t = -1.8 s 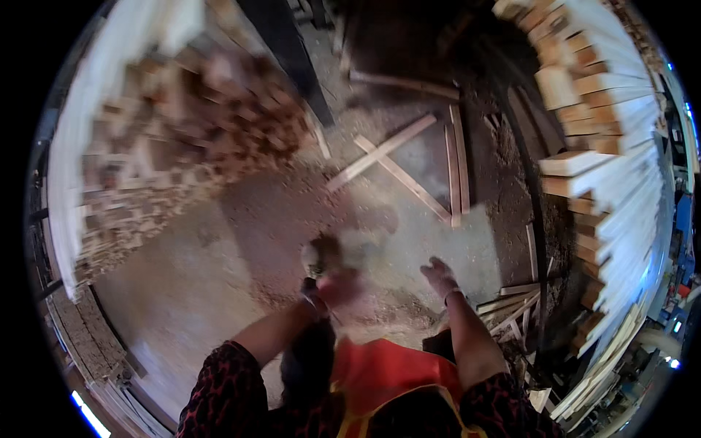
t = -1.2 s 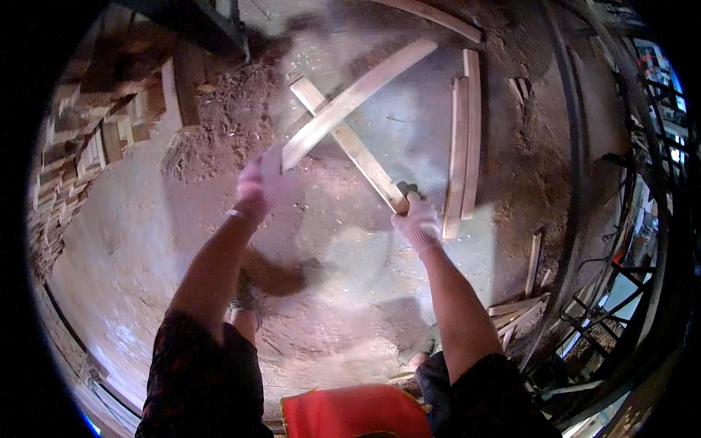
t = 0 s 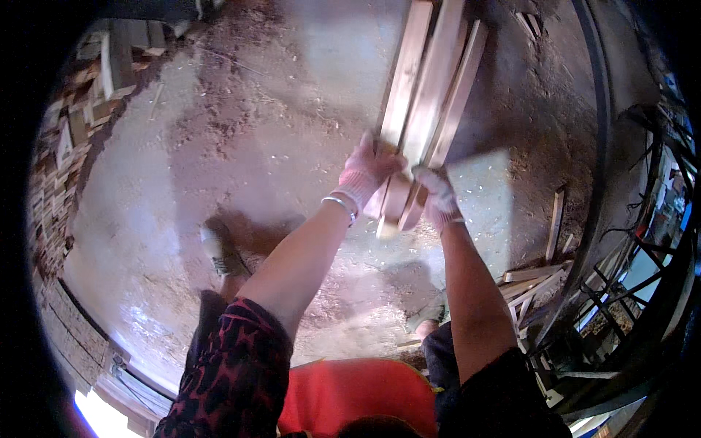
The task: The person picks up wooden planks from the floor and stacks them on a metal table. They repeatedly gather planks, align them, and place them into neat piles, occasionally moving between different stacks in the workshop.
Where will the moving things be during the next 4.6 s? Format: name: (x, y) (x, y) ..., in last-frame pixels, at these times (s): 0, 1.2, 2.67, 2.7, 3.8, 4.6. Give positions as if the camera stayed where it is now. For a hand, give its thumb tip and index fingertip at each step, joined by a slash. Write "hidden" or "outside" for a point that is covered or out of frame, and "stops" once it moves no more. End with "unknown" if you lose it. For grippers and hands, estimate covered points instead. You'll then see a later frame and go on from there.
tan wooden strip: hidden hidden hidden hidden (641, 397) (620, 414)

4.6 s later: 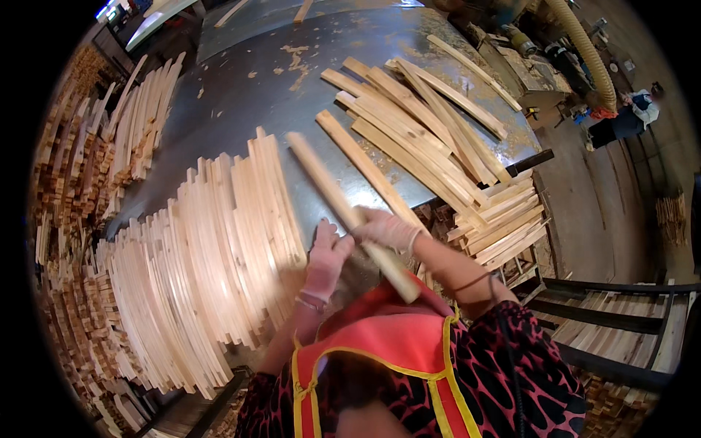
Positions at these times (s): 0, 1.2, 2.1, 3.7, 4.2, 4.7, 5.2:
tan wooden strip: (367, 166) (367, 166) (362, 173) (338, 223) (338, 223) (332, 226) (283, 214)
pale narrow wooden plank: hidden (400, 160) (400, 160) (400, 160) (403, 159) (349, 216) (331, 213)
left hand: (347, 240)/(334, 225) (360, 271)/(336, 249) (356, 278)/(333, 254) (345, 306)/(353, 301) (358, 311)/(358, 306) (334, 284)/(330, 270) (307, 292)/(291, 280)
right hand: (356, 234)/(357, 220) (436, 191)/(438, 157) (379, 214)/(385, 188) (369, 188)/(372, 157) (423, 183)/(424, 164) (354, 216)/(346, 224) (330, 205)/(345, 213)

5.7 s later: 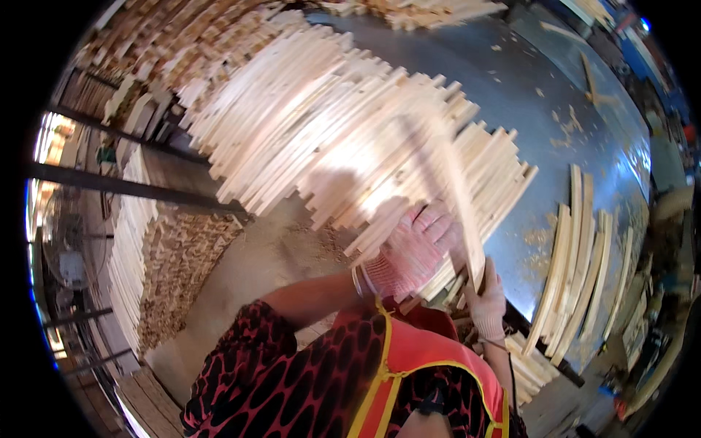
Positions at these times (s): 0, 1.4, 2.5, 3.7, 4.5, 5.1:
wide tan wooden plank: (551, 276) (533, 236) (502, 243) hidden hidden hidden
pale wooden plank: hidden (565, 270) (565, 270) (528, 231) (520, 207) hidden
pale wooden strip: hidden (579, 284) (579, 284) (579, 284) (579, 284) (533, 269)
left hand: (447, 261)/(451, 229) (511, 255)/(501, 245) (474, 254)/(482, 225) (535, 282)/(535, 269) (517, 270)/(519, 252) (536, 298)/(540, 286)
right hand: (471, 287)/(489, 258) (541, 275)/(553, 258) (494, 290)/(508, 277) (570, 318)/(570, 316) (546, 302)/(554, 295) (523, 310)/(537, 302)

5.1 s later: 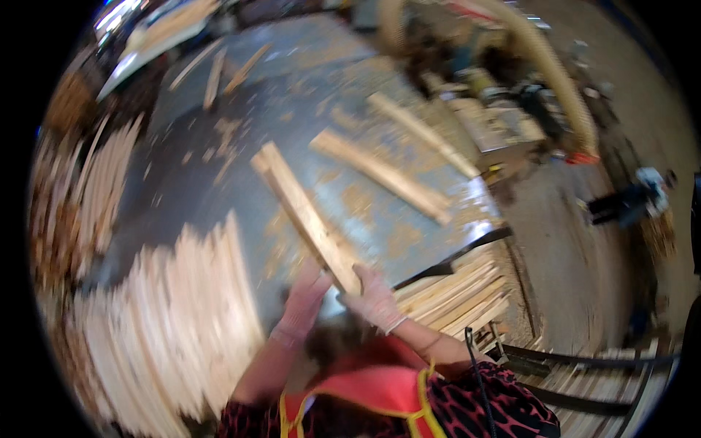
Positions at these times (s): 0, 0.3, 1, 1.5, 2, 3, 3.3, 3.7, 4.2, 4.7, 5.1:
pale wooden strip: (308, 262) (277, 293) (156, 340) hidden hidden hidden hidden hidden hidden hidden hidden
long tan wooden plank: (307, 214) (307, 214) (295, 214) (329, 230) (320, 243) (297, 236) (280, 204) (250, 32) (250, 32) hidden hidden
thin pale wooden strip: (425, 134) (425, 134) (425, 134) (425, 134) (425, 134) (425, 134) (425, 134) (425, 134) (456, 117) (369, 184) (288, 284)
light wooden strip: (386, 170) (386, 170) (386, 170) (386, 170) (386, 170) (386, 170) (386, 170) (377, 149) (447, 115) (363, 188) (277, 282)
light wooden strip: (378, 178) (378, 178) (378, 178) (378, 178) (378, 178) (378, 178) (378, 178) (370, 155) (424, 110) (353, 188) (268, 281)
left hand: (329, 283)/(328, 264) (264, 289)/(254, 274) (169, 350)/(159, 344) (161, 370)/(144, 359) (285, 319)/(288, 306) (308, 335)/(298, 317) (301, 320)/(302, 305) (266, 217)/(246, 188) (259, 269)/(230, 252) (261, 266)/(242, 245) (265, 335)/(247, 315)
right hand: (346, 293)/(357, 266) (339, 307)/(327, 287) (340, 263)/(339, 242) (306, 297)/(310, 276) (349, 271)/(329, 270) (295, 297)/(287, 285) (352, 262)/(350, 252) (421, 191)/(425, 173) (465, 162)/(474, 151) (368, 241)/(376, 217) (293, 330)/(309, 297)

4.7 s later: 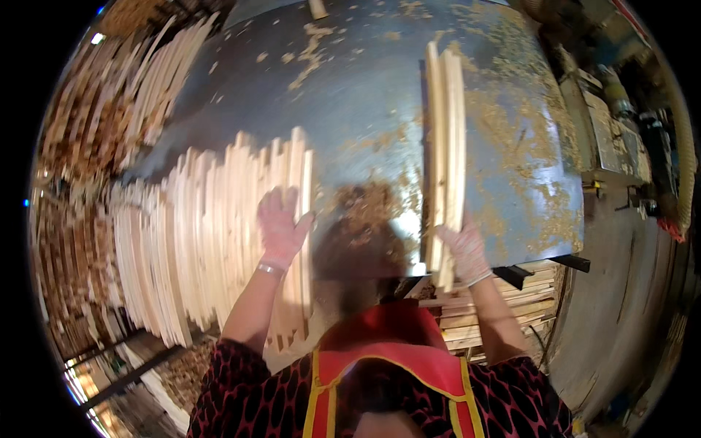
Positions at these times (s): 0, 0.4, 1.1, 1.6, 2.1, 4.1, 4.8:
thin pale wooden strip: (456, 164) (337, 238) hidden hidden hidden hidden hidden
light wooden strip: (447, 164) (324, 234) hidden hidden hidden hidden hidden
light wooden strip: (436, 159) (313, 231) hidden hidden hidden hidden hidden
brown wooden plank: hidden hidden (370, 253) (370, 253) (376, 234) (363, 265) (363, 265)
long wooden plank: hidden hidden (412, 304) (412, 304) (420, 278) hidden hidden
bundle of wooden planks: hidden hidden (399, 253) (399, 253) (399, 253) (392, 291) (385, 304)
left hand: (309, 216)/(293, 189) (291, 291)/(278, 268) (318, 401)/(320, 396) (344, 328)/(346, 320) (370, 242)/(360, 239) (337, 290)/(323, 285) (373, 321)/(369, 306)
right hand: (433, 229)/(451, 201) (322, 292)/(350, 261) (378, 364)/(392, 349) (393, 344)/(403, 340) (402, 307)/(415, 310) (372, 320)/(397, 320) (375, 316)/(388, 311)

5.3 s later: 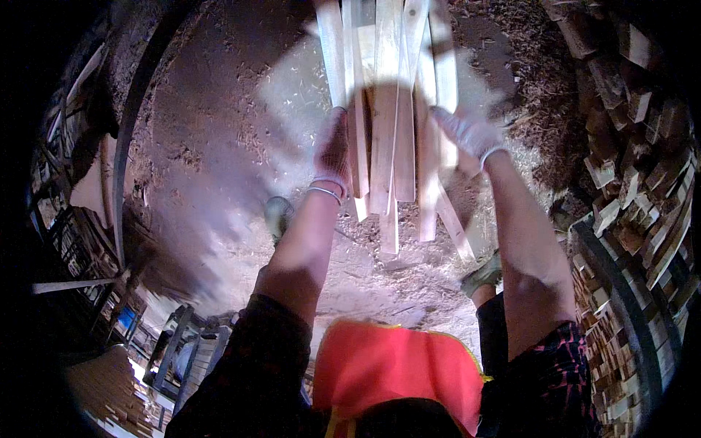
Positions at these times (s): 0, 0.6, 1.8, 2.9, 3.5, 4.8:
brown wooden plank: (334, 77) (378, 122) hidden hidden hidden hidden
bundle of wooden planks: (392, 120) (414, 149) (584, 366) hidden hidden hidden
left hand: (351, 114)/(353, 107) (379, 182)/(382, 174) outside/(460, 435) unknown
right hand: (440, 121)/(456, 114) (433, 191)/(429, 190) (501, 437)/(507, 401) unknown

